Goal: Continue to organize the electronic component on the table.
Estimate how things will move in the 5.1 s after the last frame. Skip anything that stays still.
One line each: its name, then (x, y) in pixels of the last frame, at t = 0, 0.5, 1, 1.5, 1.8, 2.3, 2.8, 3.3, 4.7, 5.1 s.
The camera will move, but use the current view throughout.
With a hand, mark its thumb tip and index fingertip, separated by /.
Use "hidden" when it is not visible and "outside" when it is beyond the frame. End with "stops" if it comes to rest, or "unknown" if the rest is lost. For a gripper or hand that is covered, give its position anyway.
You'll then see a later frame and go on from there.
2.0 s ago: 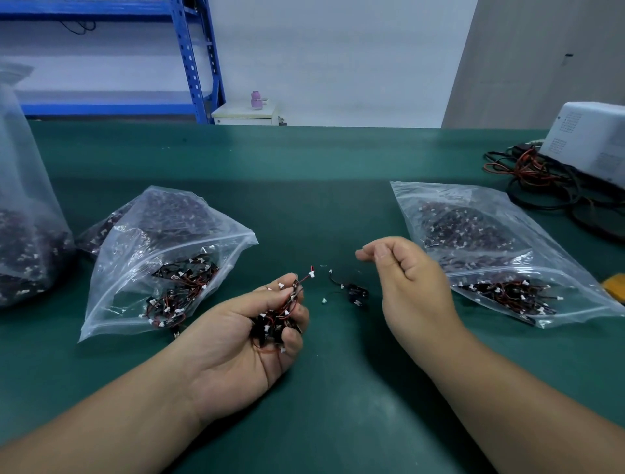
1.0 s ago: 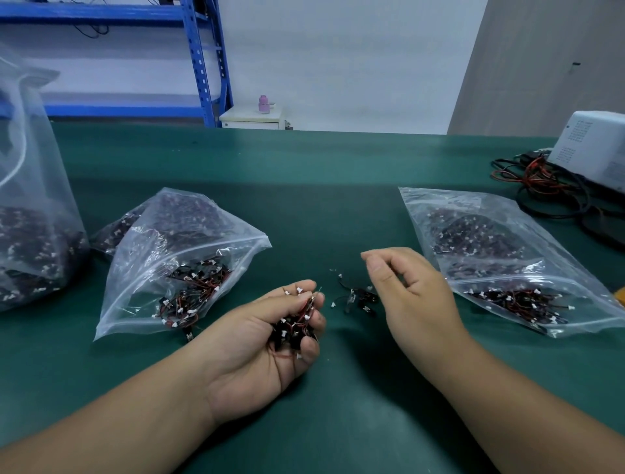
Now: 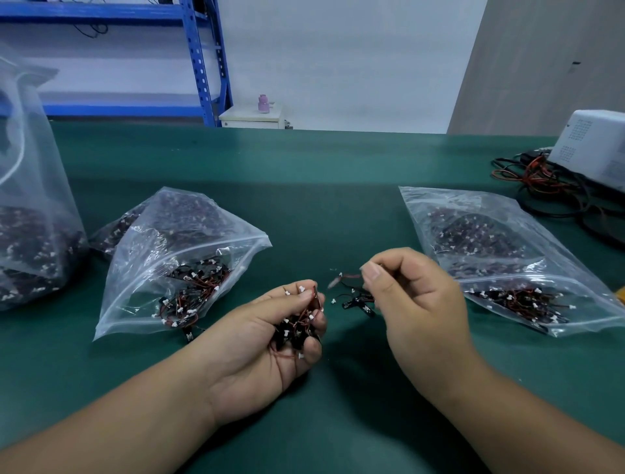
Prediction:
small cluster of wired components: (358, 298) (358, 298) (358, 298) (358, 298) (358, 298) (358, 298) (359, 308) (354, 312) hidden hidden
small black wired component: hidden hidden hidden (339, 292) (363, 260) (329, 287) stops
left hand: (322, 301)/(322, 283) (322, 300)/(322, 283) (327, 313)/(327, 291) (329, 312)/(327, 291) (324, 314)/(324, 291) stops
right hand: (365, 268)/(362, 281) (407, 239)/(386, 233) (327, 311)/(326, 306) (341, 302)/(348, 310) (361, 268)/(366, 278) (390, 264)/(374, 259) (373, 303)/(349, 302) (347, 312)/(355, 305) (348, 283)/(338, 272) (333, 292)/(343, 301)

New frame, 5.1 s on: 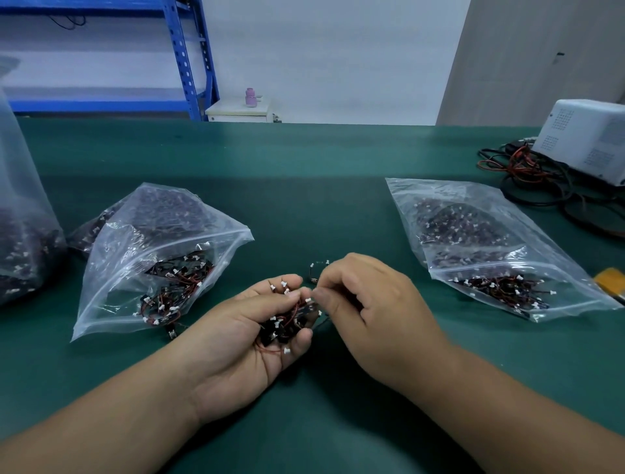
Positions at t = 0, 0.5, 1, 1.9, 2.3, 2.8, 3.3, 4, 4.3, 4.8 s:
left hand: (307, 302)/(307, 281) (308, 303)/(308, 284) (312, 301)/(312, 286) (314, 296)/(316, 292) (314, 290)/(314, 292) (313, 293)/(315, 291) (313, 301)/(311, 289) (310, 299)/(310, 287) (313, 302)/(313, 292) (315, 301)/(313, 295)
right hand: (317, 285)/(326, 294) (357, 255)/(350, 260) (310, 295)/(300, 288) (298, 311)/(303, 303) (305, 303)/(310, 300) (316, 292)/(317, 305) (347, 265)/(343, 283) (354, 256)/(352, 264) (305, 301)/(318, 303) (337, 273)/(344, 288)

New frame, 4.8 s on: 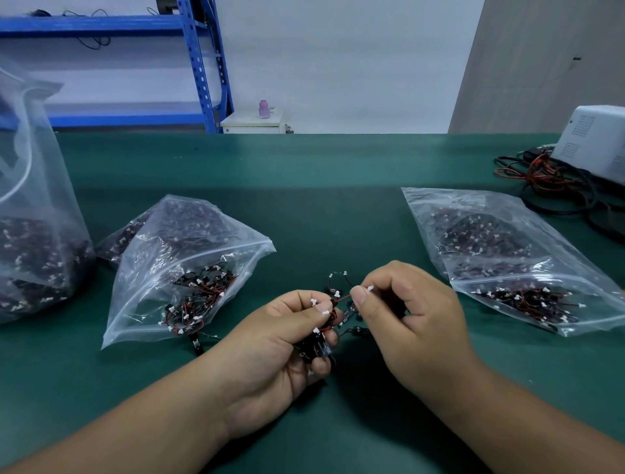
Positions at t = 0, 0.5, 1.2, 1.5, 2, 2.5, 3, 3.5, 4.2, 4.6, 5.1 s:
bunch of red and black wired components: (314, 341) (316, 341) (316, 342) (319, 347) (318, 348) (318, 345) (314, 343) (292, 322) (256, 302) (259, 302) (262, 305)
small cluster of wired components: (352, 313) (352, 313) (352, 313) (352, 313) (352, 313) (352, 313) (352, 313) (352, 313) (350, 328) (351, 355) (354, 358)
left hand: (338, 312)/(336, 306) (343, 310)/(337, 308) (341, 310)/(343, 305) (349, 316)/(345, 309) (343, 313)/(349, 309) (342, 310)/(347, 305) (339, 321)/(344, 304) (315, 300)/(319, 286) (284, 276)/(281, 268) (286, 278)/(285, 270) (288, 278)/(288, 270)
right hand: (359, 285)/(366, 300) (374, 271)/(375, 287) (375, 271)/(382, 300) (361, 277)/(373, 303) (394, 254)/(397, 283) (347, 292)/(350, 312) (388, 260)/(392, 293) (417, 249)/(390, 240) (323, 403)/(331, 316) (370, 407)/(373, 303) (389, 407)/(375, 310)

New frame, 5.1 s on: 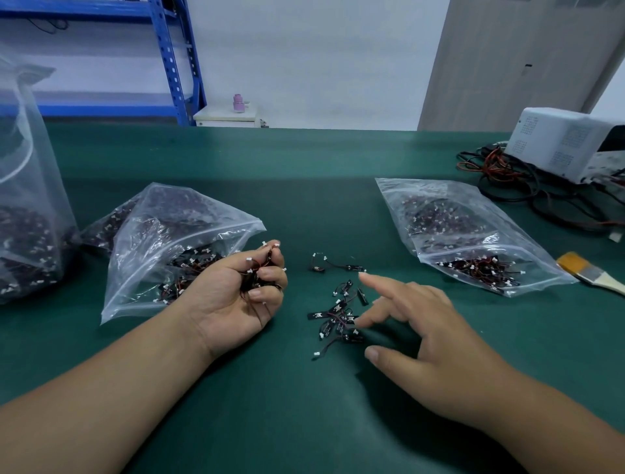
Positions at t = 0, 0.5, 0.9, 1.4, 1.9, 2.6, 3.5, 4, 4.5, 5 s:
bunch of red and black wired components: (255, 278) (256, 278) (257, 278) (258, 278) (258, 279) (258, 278) (260, 278) (263, 278) (265, 278) (271, 275)
small cluster of wired components: (339, 315) (337, 317) (348, 322) (351, 321) (330, 326) (354, 315) (334, 287) (438, 306) hidden hidden
left hand: (278, 253)/(278, 247) (280, 253)/(280, 246) (281, 254)/(281, 248) (282, 254)/(281, 249) (282, 254)/(281, 251) (283, 254)/(282, 249) (285, 252)/(283, 249) (287, 254)/(284, 249) (288, 255)/(287, 251) (291, 253)/(297, 250)
right hand: (369, 351)/(356, 274) (358, 360)/(346, 278) (354, 362)/(344, 280) (352, 355)/(353, 299) (335, 370)/(325, 309) (344, 368)/(397, 247) (298, 273)/(314, 274) (424, 300)/(453, 313) (500, 210)/(497, 228) (481, 273)/(467, 270)

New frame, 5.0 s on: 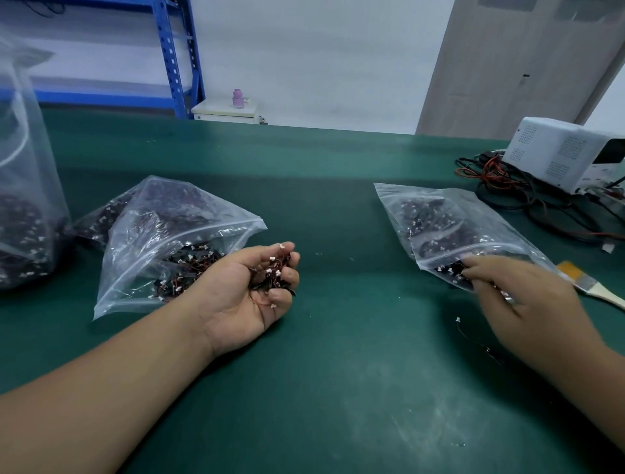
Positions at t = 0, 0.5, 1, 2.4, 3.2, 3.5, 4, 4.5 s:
bunch of red and black wired components: (270, 275) (269, 277) (268, 277) (283, 288) (291, 300) (288, 298) (291, 302) (298, 303)
small black wired component: (490, 353) (466, 313) (483, 298) hidden hidden hidden hidden hidden
small black wired component: hidden hidden hidden (305, 258) (336, 268) (353, 245) (343, 280) (343, 280)
left hand: (293, 253)/(298, 250) (292, 255)/(298, 249) (292, 254)/(297, 250) (302, 271)/(305, 258) (316, 269)/(318, 275) (312, 271)/(315, 275) (312, 278)/(318, 276) (317, 274)/(318, 283)
right hand: (480, 279)/(466, 276) (456, 330)/(480, 331) (477, 307)/(476, 292) (386, 290)/(373, 282) (343, 264)/(341, 275) (355, 249)/(358, 261) (344, 278)/(345, 284) (338, 275)/(327, 266)

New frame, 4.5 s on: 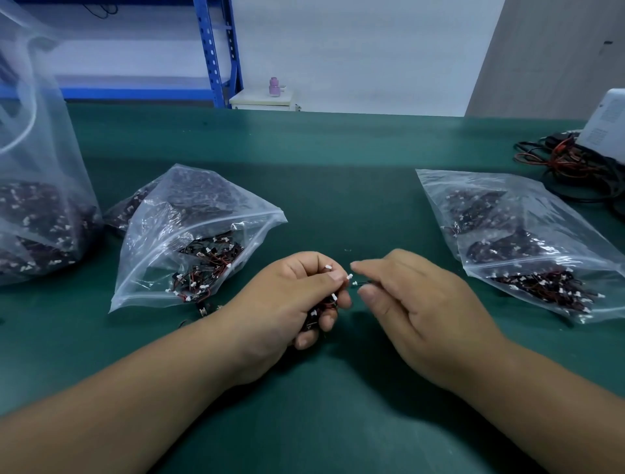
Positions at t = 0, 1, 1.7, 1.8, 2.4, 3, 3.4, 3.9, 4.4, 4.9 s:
bunch of red and black wired components: (319, 309) (312, 300) (304, 293) (311, 299) (337, 306) (336, 310) (298, 292) (307, 298) (333, 301) (332, 303)
small black wired component: hidden (378, 266) (348, 293) (348, 293) (348, 293) (348, 293) (348, 293) (348, 293) hidden hidden
small black wired component: hidden hidden hidden hidden hidden (384, 290) (393, 287) (358, 303) hidden hidden
left hand: (343, 275)/(343, 287) (334, 268)/(338, 275) (319, 256)/(334, 263) (327, 264)/(343, 273) (360, 312)/(373, 307) (366, 318)/(371, 318) (321, 257)/(325, 256) (322, 267)/(334, 263) (343, 311)/(362, 295) (351, 299)/(369, 278)
right hand: (366, 280)/(355, 266) (394, 257)/(395, 270) (381, 278)/(384, 273) (381, 268)/(381, 261) (359, 295)/(353, 285) (377, 278)/(369, 285) (395, 269)/(391, 279) (376, 287)/(375, 287) (359, 296)/(360, 289) (366, 303)/(349, 290)

